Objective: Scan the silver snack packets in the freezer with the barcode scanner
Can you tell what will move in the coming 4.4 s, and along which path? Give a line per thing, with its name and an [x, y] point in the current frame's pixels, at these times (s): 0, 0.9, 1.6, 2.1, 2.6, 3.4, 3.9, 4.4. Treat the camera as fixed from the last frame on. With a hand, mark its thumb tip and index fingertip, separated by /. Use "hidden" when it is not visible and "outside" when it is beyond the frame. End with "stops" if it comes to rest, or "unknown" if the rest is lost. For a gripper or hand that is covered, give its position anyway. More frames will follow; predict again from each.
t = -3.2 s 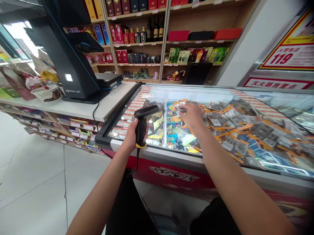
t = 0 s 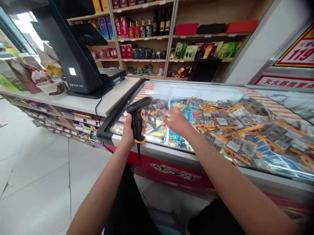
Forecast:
black barcode scanner: [137, 116] [140, 117] [149, 126] [149, 126] [147, 123] [148, 124] [149, 126] [154, 128]
silver snack packet with orange edges: hidden hidden [181, 108] [178, 109] [158, 123] hidden hidden hidden
silver snack packet with orange edges: hidden hidden hidden hidden [207, 126] [196, 127] [189, 119] [183, 111]
left hand: [131, 109]/[143, 117] [134, 110]/[145, 117] [145, 119]/[155, 127] [147, 118]/[155, 127] [145, 115]/[151, 124] [146, 116]/[152, 126] [146, 121]/[152, 132] [152, 119]/[151, 135]
right hand: [162, 117]/[162, 116] [175, 117]/[174, 110] [174, 106]/[175, 105] [172, 105]/[171, 107] [153, 124]/[150, 120] [193, 136]/[191, 126] unknown

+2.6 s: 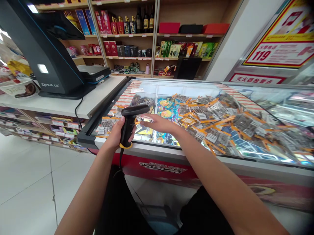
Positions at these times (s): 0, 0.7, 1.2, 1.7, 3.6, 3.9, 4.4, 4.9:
black barcode scanner: [130, 122] [132, 123] [133, 125] [137, 127] [144, 123] [143, 122] [144, 123] [147, 125]
silver snack packet with orange edges: [187, 121] [177, 123] [171, 116] [165, 108] hidden hidden hidden hidden
left hand: [127, 115]/[135, 122] [128, 115]/[137, 125] [128, 120]/[137, 131] [134, 118]/[136, 134] [140, 116]/[151, 124] [139, 114]/[150, 122] [141, 115]/[151, 123] [143, 117]/[153, 126]
right hand: [138, 122]/[136, 119] [178, 131]/[175, 122] unknown

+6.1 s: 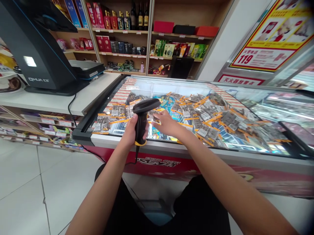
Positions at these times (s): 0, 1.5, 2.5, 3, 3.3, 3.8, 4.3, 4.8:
black barcode scanner: [142, 118] [142, 118] [144, 119] [145, 120] [148, 122] [151, 124] [147, 122] [148, 123]
left hand: [139, 110]/[147, 120] [138, 111]/[150, 118] [140, 111]/[149, 119] [144, 112]/[151, 120] [147, 115]/[152, 124] [150, 116]/[151, 129] [146, 113]/[152, 124] [146, 114]/[152, 124]
right hand: [151, 122]/[150, 121] [160, 114]/[167, 105] [166, 116]/[167, 116] unknown

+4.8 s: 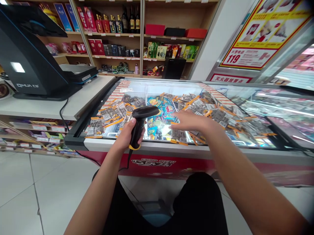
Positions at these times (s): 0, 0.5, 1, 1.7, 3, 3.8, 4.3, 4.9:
black barcode scanner: [140, 124] [143, 126] [147, 128] [147, 128] [140, 125] stops
silver snack packet with orange edges: hidden hidden hidden hidden hidden [197, 128] [174, 116] [169, 116]
left hand: [137, 116]/[145, 125] [139, 120]/[145, 130] [145, 123]/[144, 135] [146, 124]/[144, 137] [138, 117]/[144, 125] [140, 119]/[146, 129] [137, 122]/[147, 130] [136, 118]/[145, 127]
right hand: [168, 127]/[169, 120] [167, 107]/[171, 100] [165, 104]/[169, 99] [164, 104]/[170, 98] [155, 116]/[153, 110] [192, 128]/[203, 124] [169, 118]/[174, 103] [162, 117]/[170, 99]

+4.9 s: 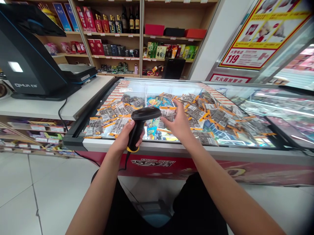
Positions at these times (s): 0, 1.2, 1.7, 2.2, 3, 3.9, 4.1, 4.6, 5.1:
black barcode scanner: [139, 125] [151, 122] [155, 125] [159, 128] [155, 126] [156, 126] stops
silver snack packet with orange edges: hidden [177, 115] [191, 105] [182, 115] [177, 115] hidden hidden hidden hidden
silver snack packet with orange edges: hidden hidden hidden hidden hidden [188, 108] [189, 105] [180, 105] [164, 126]
left hand: [136, 119]/[145, 127] [151, 115]/[156, 123] [155, 120]/[157, 127] [160, 122]/[161, 132] [154, 120]/[158, 129] [157, 121]/[158, 129] [156, 121]/[159, 130] stops
right hand: [161, 117]/[169, 99] [177, 122]/[176, 119] [183, 106]/[184, 103] [194, 103]/[175, 106] [182, 105]/[173, 107] [189, 115]/[190, 108] [186, 106]/[190, 103] [176, 106]/[184, 105] [163, 122]/[159, 118]

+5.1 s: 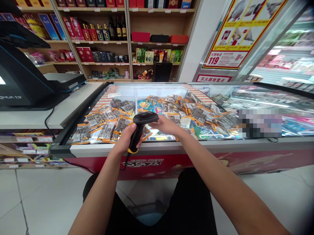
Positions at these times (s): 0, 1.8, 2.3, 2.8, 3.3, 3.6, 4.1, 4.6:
silver snack packet with orange edges: hidden hidden [165, 114] [167, 105] [162, 106] [161, 106] hidden hidden

